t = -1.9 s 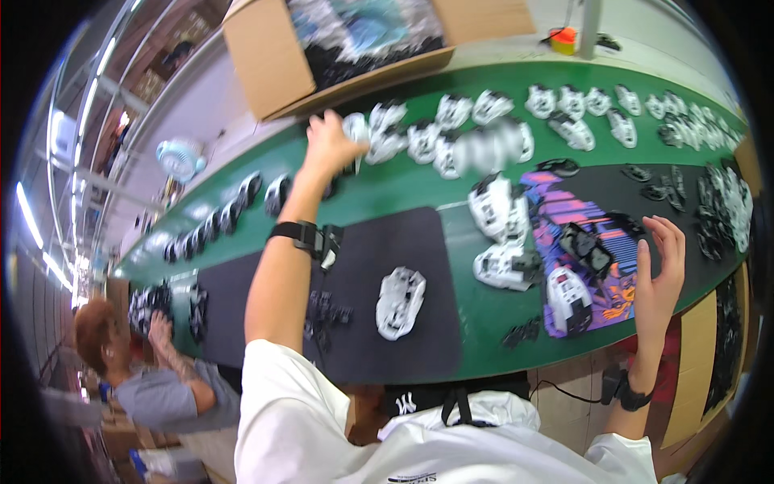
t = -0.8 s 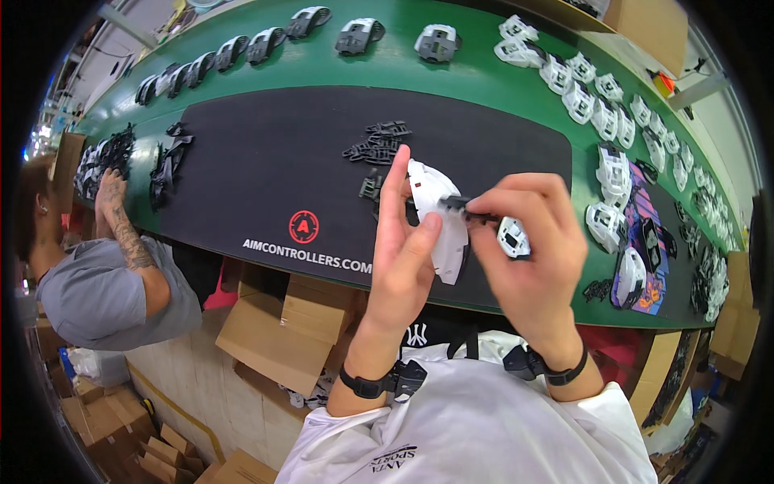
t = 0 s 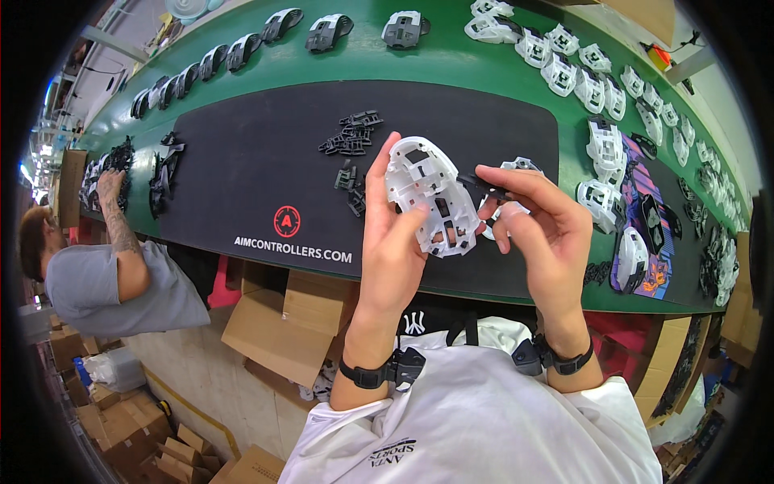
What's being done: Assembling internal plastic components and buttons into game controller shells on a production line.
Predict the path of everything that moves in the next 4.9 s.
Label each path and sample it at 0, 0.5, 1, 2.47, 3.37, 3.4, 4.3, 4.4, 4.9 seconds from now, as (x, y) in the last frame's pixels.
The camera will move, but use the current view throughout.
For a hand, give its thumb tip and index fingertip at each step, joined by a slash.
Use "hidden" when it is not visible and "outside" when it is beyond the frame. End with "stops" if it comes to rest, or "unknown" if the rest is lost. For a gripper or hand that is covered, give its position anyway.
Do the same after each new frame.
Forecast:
white plastic shell: (431, 197) (433, 209) (449, 208) (447, 200) (457, 196) (459, 197) (363, 252) (362, 245) (332, 221)
small black button piece: (483, 190) (486, 195) (501, 219) (485, 203) (485, 209) (487, 209) (377, 267) (376, 259) (320, 235)
left hand: (422, 198)/(391, 138) (420, 207)/(408, 159) (435, 208)/(409, 146) (477, 246)/(423, 204) (462, 226)/(400, 176) (466, 224)/(404, 174) (367, 260)/(324, 247) (364, 251)/(322, 239) (301, 231)/(304, 204)
right hand: (503, 207)/(489, 172) (504, 204)/(499, 173) (506, 228)/(511, 201) (491, 204)/(508, 180) (491, 213)/(494, 184) (494, 211)/(497, 180) (557, 178)/(551, 155) (573, 188)/(568, 171) (694, 295)/(694, 289)

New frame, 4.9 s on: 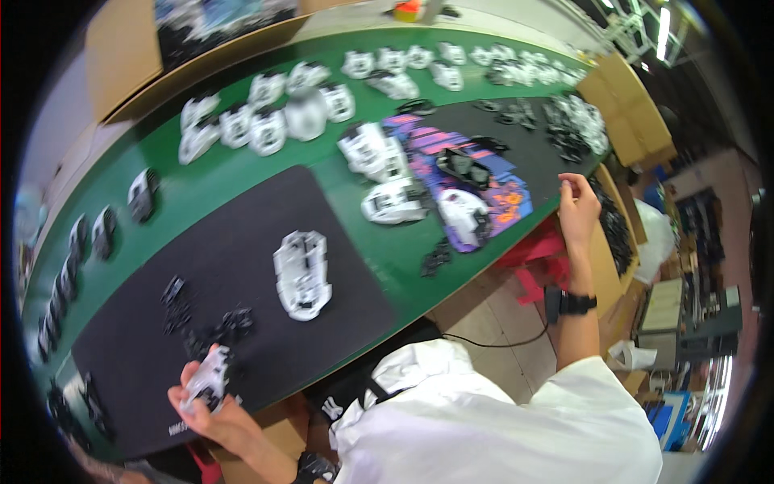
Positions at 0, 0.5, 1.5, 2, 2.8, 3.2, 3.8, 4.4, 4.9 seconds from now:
white plastic shell: (208, 380) (224, 338) (277, 306) (266, 300) (263, 294) (272, 320) (291, 314) stops
small black button piece: (208, 396) (221, 375) (263, 317) (248, 313) hidden hidden hidden hidden hidden
black curved side panel: hidden hidden (338, 352) (278, 281) (271, 316) (296, 358) (306, 363) (303, 360) (308, 346)
left hand: (193, 403)/(183, 379) (217, 370)/(226, 330) (226, 348)/(265, 300) (227, 349)/(224, 299) (294, 333)/(216, 287) (320, 370)/(221, 322) (324, 365)/(249, 351) (319, 355)/(251, 345) (317, 355)/(251, 343)
right hand: (567, 182)/(563, 177) (561, 162)/(561, 154) (355, 322)/(338, 305) (304, 293)/(293, 270) (292, 347)/(275, 296) (299, 348)/(276, 313) (325, 330)/(312, 313) (331, 320)/(318, 309) (328, 313)/(311, 301)

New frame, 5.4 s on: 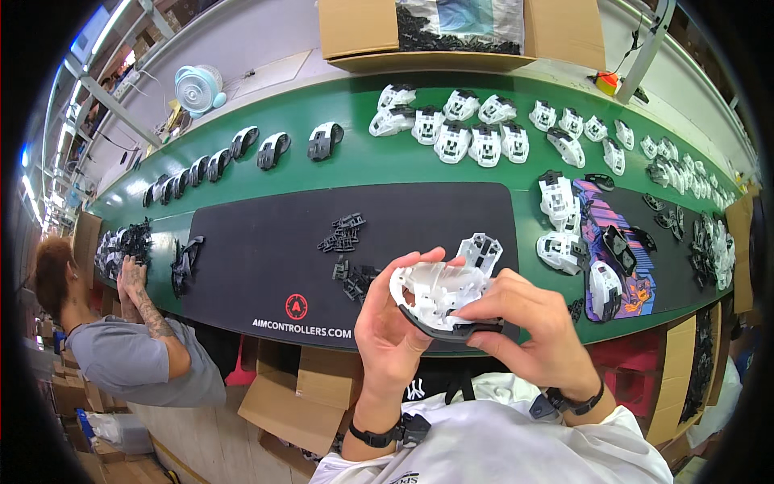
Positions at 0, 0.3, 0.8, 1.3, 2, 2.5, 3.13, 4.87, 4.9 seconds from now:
white plastic shell: (440, 296) (440, 270) (455, 343) (482, 355) (377, 198) (337, 141) stops
black curved side panel: (453, 330) (446, 299) (464, 389) (491, 395) hidden hidden hidden hidden hidden
pair of white plastic shells: (499, 144) (499, 144) (499, 144) (499, 144) (499, 144) (496, 148) (537, 109) hidden hidden
pair of white plastic shells: (410, 123) (410, 123) (410, 123) (410, 123) (410, 123) (396, 116) (363, 75) hidden hidden
left hand: (434, 329)/(416, 247) (432, 288)/(418, 243) (460, 391)/(429, 331) (478, 392)/(452, 339) (348, 116)/(329, 101) (436, 140)/(405, 120) (425, 100)/(381, 98) (295, 364)/(297, 349) (313, 300)/(308, 287)
right hand: (474, 341)/(466, 312) (465, 312)/(459, 290) (478, 400)/(480, 378) (485, 396)/(487, 378) (469, 139)/(503, 101) (479, 176)/(493, 147) (542, 100)/(524, 108) (427, 211)/(451, 204) (449, 141)/(472, 129)

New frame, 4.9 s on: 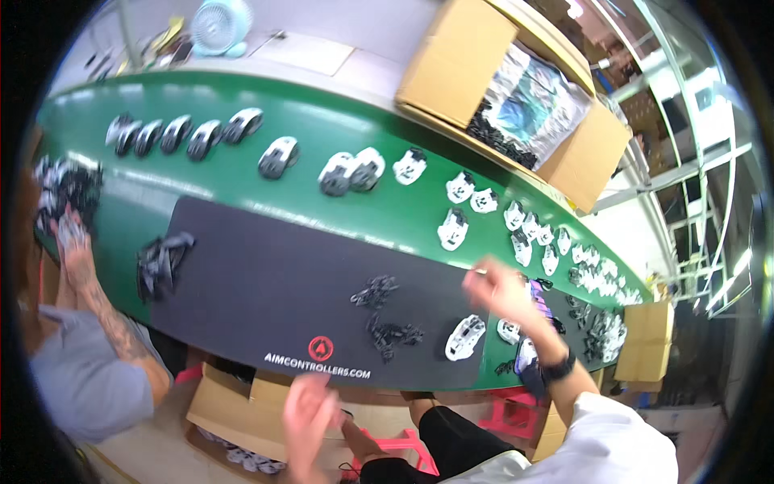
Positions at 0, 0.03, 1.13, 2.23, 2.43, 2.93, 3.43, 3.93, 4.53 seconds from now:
bunch of three white plastic shells: (466, 204) (466, 204) (426, 333) hidden hidden hidden hidden hidden hidden
pink plastic stool: (393, 454) (393, 454) (393, 454) (393, 462) (401, 462) (381, 471) (374, 446) (372, 442) (367, 447)
pink plastic stool: (514, 414) (514, 414) (514, 414) (514, 414) (514, 414) (514, 414) (503, 425) (486, 425) (466, 432)
cardboard box of black panels: (562, 415) (562, 415) (562, 415) (562, 415) (562, 415) (562, 415) (554, 423) (548, 438) (530, 438)
left hand: (333, 401)/(321, 384) (368, 355)/(349, 336) (444, 363)/(423, 314) (356, 483)/(365, 480) outside/(378, 483) (379, 460)/(383, 460) (395, 422)/(397, 423) (379, 431)/(381, 433) (341, 429)/(343, 430)
right hand: (462, 301)/(471, 294) (485, 248)/(496, 237) (446, 342)/(426, 313) (459, 453)/(459, 451) (552, 464)/(552, 466) (485, 440)/(491, 432) (504, 434)/(506, 425) (492, 429)/(496, 419) (469, 418)/(473, 413)

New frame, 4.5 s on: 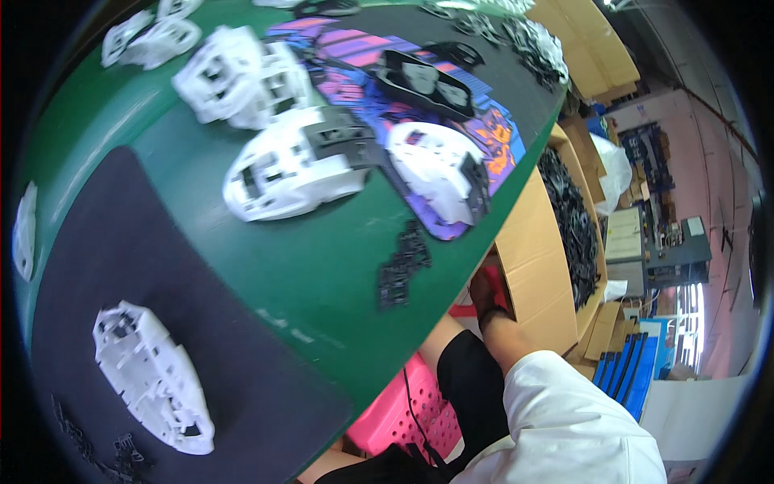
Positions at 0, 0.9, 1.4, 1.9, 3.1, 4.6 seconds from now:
small black button piece: hidden hidden hidden hidden (143, 420) outside
pink plastic stool: (405, 417) (363, 404) hidden hidden hidden hidden
pink plastic stool: (481, 290) (459, 263) (449, 287) stops
cardboard box of black panels: (556, 236) (553, 232) (579, 253) stops
left hand: (364, 425)/(369, 419) outside outside unknown
right hand: (468, 266)/(467, 257) (402, 283)/(395, 279) (389, 276)/(378, 278) outside (211, 417)/(92, 311) outside

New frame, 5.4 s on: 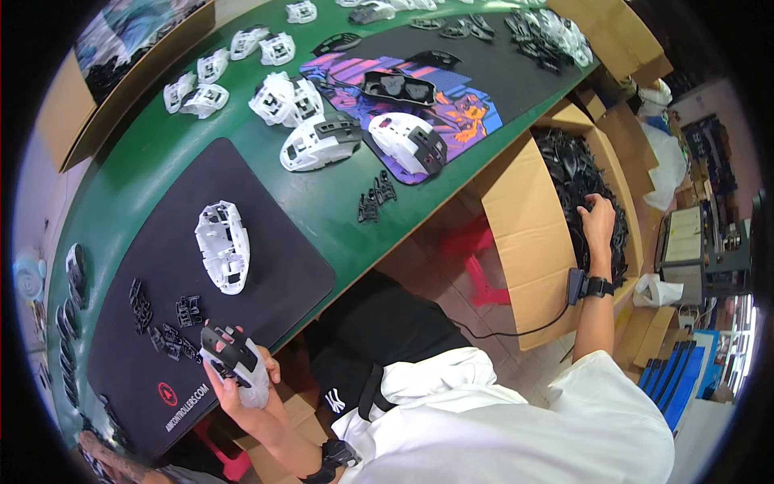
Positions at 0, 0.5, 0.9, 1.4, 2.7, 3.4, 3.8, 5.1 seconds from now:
white plastic shell: (236, 364) (231, 372) (245, 370) (239, 392) (221, 391) (97, 252) stops
small black button piece: hidden hidden (252, 356) (240, 380) hidden hidden hidden hidden
black curved side panel: hidden (607, 185) (326, 347) (262, 387) (241, 414) (103, 254) (100, 245) (100, 245)
white plastic shell: (179, 92) (179, 92) (179, 92) (179, 92) (179, 92) (179, 92) (179, 92) (265, 327)
left hand: (222, 380)/(218, 331) (216, 388)/(210, 340) (233, 389)/(249, 318) (256, 417)/(240, 347) (241, 412)/(193, 350) (104, 229)/(95, 242) (174, 106)/(159, 124) (220, 391)/(183, 334)
right hand: (586, 204)/(591, 197) (608, 190)/(609, 188) (334, 369)/(306, 335) (253, 373)/(241, 374) (280, 392)/(251, 386) (142, 279)/(134, 280) (173, 243)/(163, 231) (246, 356)/(223, 375)

